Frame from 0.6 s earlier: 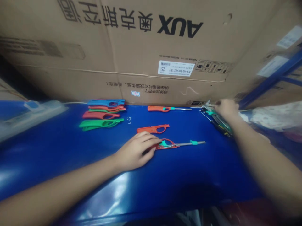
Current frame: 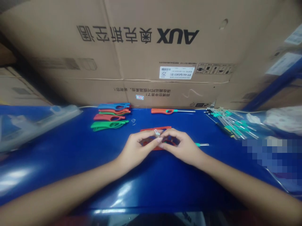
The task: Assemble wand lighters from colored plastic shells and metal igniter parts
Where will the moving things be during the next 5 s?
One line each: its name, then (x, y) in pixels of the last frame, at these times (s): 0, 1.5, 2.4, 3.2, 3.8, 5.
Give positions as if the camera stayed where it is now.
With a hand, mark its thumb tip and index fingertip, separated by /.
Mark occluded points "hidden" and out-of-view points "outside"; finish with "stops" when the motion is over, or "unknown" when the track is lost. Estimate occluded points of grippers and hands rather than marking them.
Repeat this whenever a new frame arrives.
small clear fuel tank with metal valve: (157, 133) (151, 144) stops
left hand: (161, 139)/(163, 133) (154, 147)/(156, 142) (155, 149)/(159, 144) stops
right hand: (159, 144)/(160, 141) (164, 144)/(162, 146) (164, 146)/(163, 148) (164, 146)/(163, 149) (163, 146)/(162, 149) (164, 143)/(164, 146)

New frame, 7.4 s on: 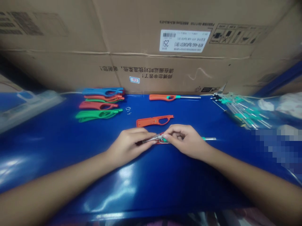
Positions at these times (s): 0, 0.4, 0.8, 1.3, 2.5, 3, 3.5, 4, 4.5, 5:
left hand: (155, 143)/(160, 137) (153, 141)/(157, 136) (154, 142)/(158, 137) (154, 142)/(159, 137) (148, 143)/(152, 141) (148, 142)/(151, 140) (148, 141)/(151, 141) (148, 142)/(150, 141) (148, 142)/(150, 140) (155, 148)/(162, 140)
right hand: (163, 136)/(164, 140) (164, 134)/(165, 137) (164, 136)/(164, 139) (164, 135)/(164, 139) (167, 143)/(158, 138) (167, 147)/(156, 141) (168, 148)/(155, 141) (167, 149)/(154, 140) (169, 142)/(159, 133) (169, 141)/(161, 136)

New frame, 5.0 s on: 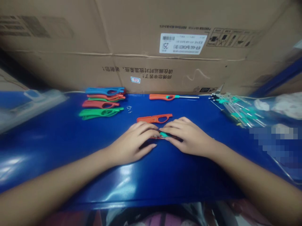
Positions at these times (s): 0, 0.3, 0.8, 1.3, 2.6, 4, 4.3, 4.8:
right hand: (167, 137)/(160, 133) (165, 138)/(160, 135) (166, 137)/(160, 135) (168, 138)/(162, 136) (169, 139)/(167, 142) stops

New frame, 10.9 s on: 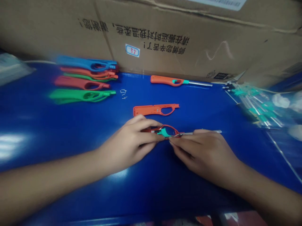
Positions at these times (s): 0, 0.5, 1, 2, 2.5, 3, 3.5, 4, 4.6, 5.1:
orange lighter body with green trigger and metal wand: (164, 132) (164, 132) (164, 133) (170, 140) (165, 142) (165, 141) (165, 140) (164, 139) (166, 135) (169, 134)
orange plastic shell half: (156, 110) (156, 110) (156, 110) (159, 114) (159, 130) (156, 136) (156, 135) (156, 135) (158, 131) (161, 129)
left hand: (156, 139)/(167, 139) (157, 139)/(168, 139) (157, 139)/(168, 139) (140, 111)/(137, 118) (146, 144)/(150, 128) (142, 146)/(148, 137) (142, 146)/(147, 136) (142, 146)/(146, 136) (143, 142)/(149, 131) (146, 145)/(151, 132)
right hand: (175, 144)/(172, 145) (175, 143)/(172, 145) (174, 143)/(172, 147) (177, 130)/(180, 96) (171, 137)/(167, 119) (166, 142)/(163, 128) (165, 142)/(163, 128) (166, 143)/(162, 128) (174, 136)/(172, 134) (180, 133)/(178, 129)

